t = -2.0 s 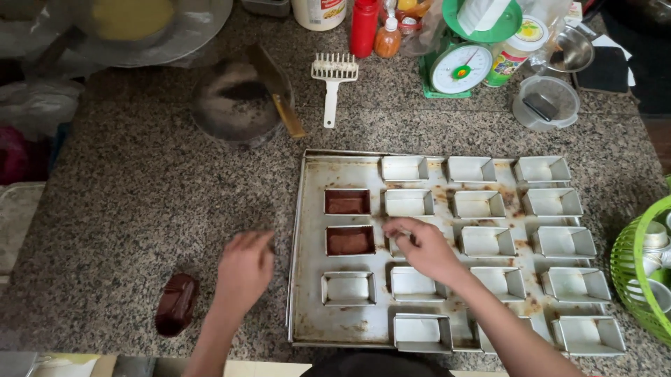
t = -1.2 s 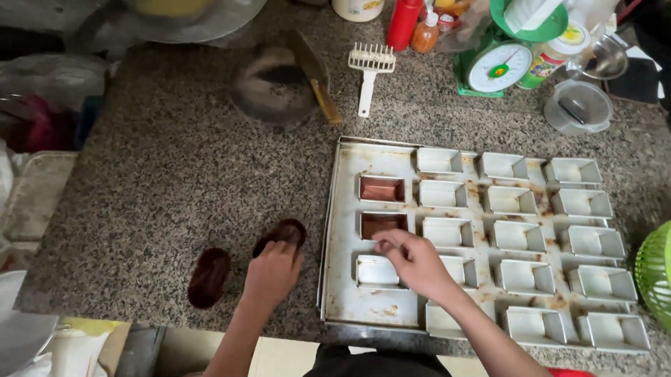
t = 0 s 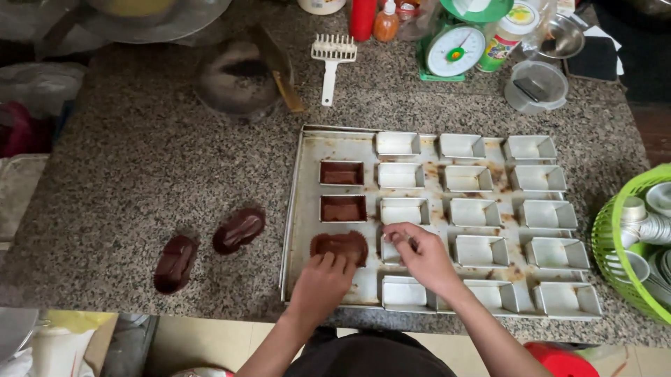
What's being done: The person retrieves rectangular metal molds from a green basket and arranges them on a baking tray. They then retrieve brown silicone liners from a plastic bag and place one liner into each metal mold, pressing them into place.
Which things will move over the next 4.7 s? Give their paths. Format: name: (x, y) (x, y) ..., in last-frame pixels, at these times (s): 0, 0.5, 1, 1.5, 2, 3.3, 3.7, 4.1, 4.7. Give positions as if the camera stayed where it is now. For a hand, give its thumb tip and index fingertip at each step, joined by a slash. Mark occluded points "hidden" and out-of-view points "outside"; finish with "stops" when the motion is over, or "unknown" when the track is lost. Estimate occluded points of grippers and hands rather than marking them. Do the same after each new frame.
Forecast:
left hand: (341, 269)/(350, 257) (334, 273)/(334, 253) (311, 266)/(322, 263) (314, 262)/(311, 266) (319, 258)/(313, 265) (322, 263)/(313, 270) (330, 264)/(338, 251) (325, 270)/(322, 269) (329, 274)/(322, 268)
right hand: (396, 237)/(383, 232) (386, 253)/(364, 241) (378, 275)/(383, 276) (380, 279)/(374, 273) (379, 279)/(370, 269) (379, 281)/(376, 274) (381, 284)/(380, 275) (378, 286)/(380, 276) (379, 280)/(377, 272)

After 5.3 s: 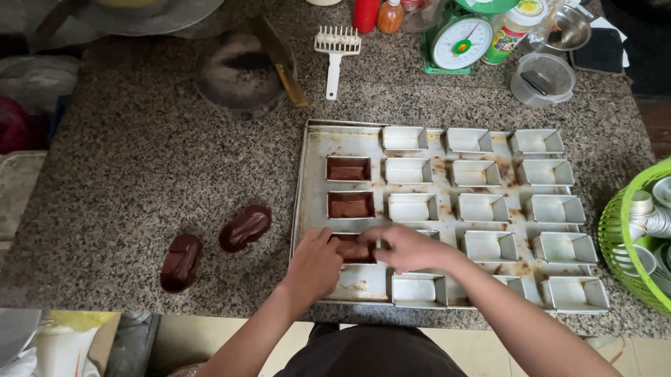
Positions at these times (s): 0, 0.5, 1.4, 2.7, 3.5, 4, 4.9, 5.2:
brown silicone liner: (245, 228) (245, 228) (246, 221) (406, 128) (410, 125) (408, 130) stops
left hand: (337, 266)/(327, 267) (345, 271)/(346, 256) (251, 235)/(250, 238) (407, 147)/(412, 146) (387, 148)/(391, 148) (386, 143)/(392, 141) (383, 144)/(387, 147) (385, 141)/(386, 147)
right hand: (377, 253)/(360, 245) (395, 229)/(378, 227) (396, 228)/(382, 222) (480, 150)/(467, 144) (452, 126)/(438, 125) (437, 144)/(430, 145) (435, 155)/(420, 152) (434, 155)/(422, 152)

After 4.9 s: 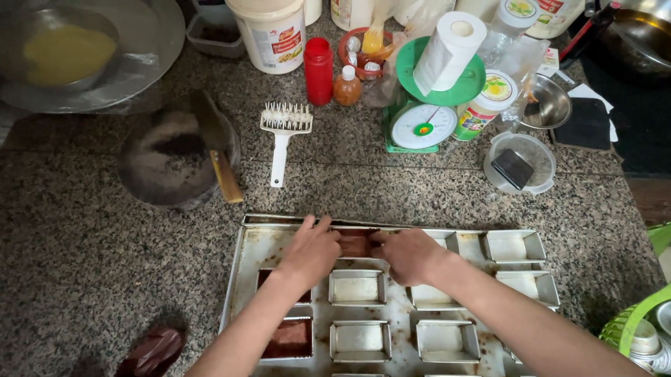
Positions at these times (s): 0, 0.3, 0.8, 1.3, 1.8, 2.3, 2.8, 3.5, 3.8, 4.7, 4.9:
brown silicone liner: (152, 352) (152, 352) (152, 352) (152, 352) (152, 352) (152, 352) (152, 352) (152, 352) (151, 351) (293, 281) (345, 280)
left hand: (324, 257)/(330, 260) (327, 253)/(330, 260) (328, 256)/(333, 259) (325, 256)/(331, 255) (331, 259)/(333, 257) (332, 254)/(338, 255) (334, 252)/(336, 256) (150, 368)/(146, 353) (169, 369)/(170, 370) (279, 324)/(309, 295) (346, 310)/(350, 307)
right hand: (390, 267)/(374, 258) (388, 268)/(377, 258) (385, 268)/(383, 261) (389, 269)/(371, 254) (391, 268)/(373, 257) (390, 271)/(370, 256) (376, 252)/(363, 229) (418, 257)/(405, 238) (399, 272)/(386, 253) (413, 278)/(398, 267) (423, 281)/(407, 267)

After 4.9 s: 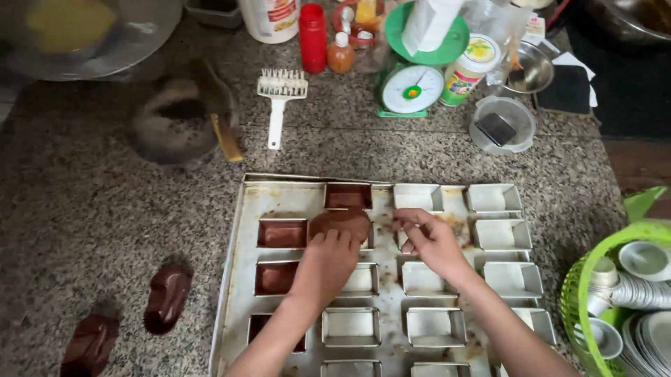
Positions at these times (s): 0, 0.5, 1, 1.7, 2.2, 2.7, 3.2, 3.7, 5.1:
brown silicone liner: (339, 226) (352, 232) stops
left hand: (339, 252)/(343, 249) (333, 250)/(345, 240) (321, 251)/(329, 249) (324, 245)/(326, 251) (322, 244)/(328, 249) (320, 247)/(328, 252) (318, 249)/(323, 252) (326, 256)/(335, 243) (327, 250)/(334, 249)
right hand: (409, 226)/(395, 215) (396, 233)/(379, 221) (386, 251)/(373, 249) (383, 255)/(377, 250) (382, 256)/(375, 248) (381, 257)/(376, 248) (384, 259)/(373, 249) (384, 261)/(368, 249) (383, 226)/(364, 220)

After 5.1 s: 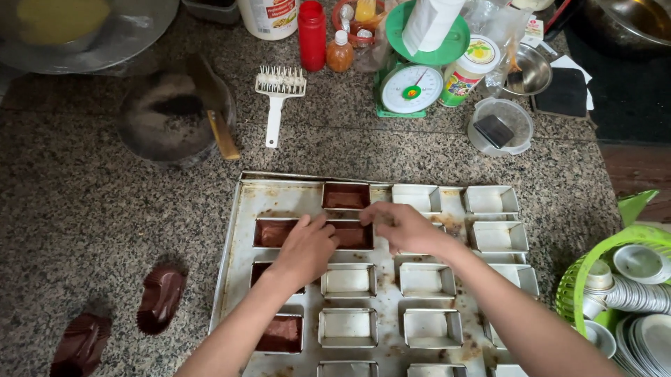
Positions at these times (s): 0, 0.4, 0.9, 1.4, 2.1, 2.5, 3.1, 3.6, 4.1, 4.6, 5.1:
brown silicone liner: (160, 299) (161, 293) (161, 287) (152, 286) (340, 272) (348, 278) stops
left hand: (323, 251)/(330, 249) (168, 275)/(174, 254) (179, 293)/(179, 296) (168, 295)/(162, 298) (327, 303)/(343, 295) (337, 307)/(348, 298) (321, 297)/(326, 295) (320, 299)/(328, 298) (317, 298)/(323, 305) (322, 290)/(321, 296) (320, 292)/(322, 300)
right hand: (381, 227)/(361, 221) (412, 236)/(399, 231) (378, 261)/(365, 246) (374, 276)/(358, 262) (410, 273)/(397, 262) (404, 276)/(390, 268) (395, 307)/(384, 297) (387, 311)/(378, 296) (385, 311)/(381, 296) (387, 310)/(371, 295) (383, 310)/(377, 296)

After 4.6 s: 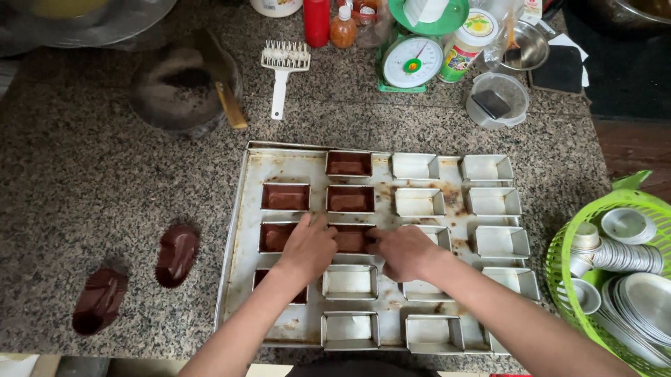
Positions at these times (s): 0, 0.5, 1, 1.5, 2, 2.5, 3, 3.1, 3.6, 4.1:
left hand: (326, 248)/(325, 255) (325, 250)/(326, 258) (326, 247)/(325, 255) (329, 249)/(327, 254) (327, 248)/(325, 254) (326, 250)/(326, 254) (329, 252)/(333, 248) (315, 249)/(336, 234) (184, 254)/(183, 248) (187, 256)/(188, 260)
right hand: (387, 267)/(372, 255) (383, 267)/(377, 256) (388, 268)/(374, 255) (388, 271)/(382, 259) (383, 270)/(380, 257) (376, 260)/(362, 233) (386, 226)/(368, 217) (392, 225)/(375, 215) (372, 234)/(358, 223) (346, 246)/(331, 235)

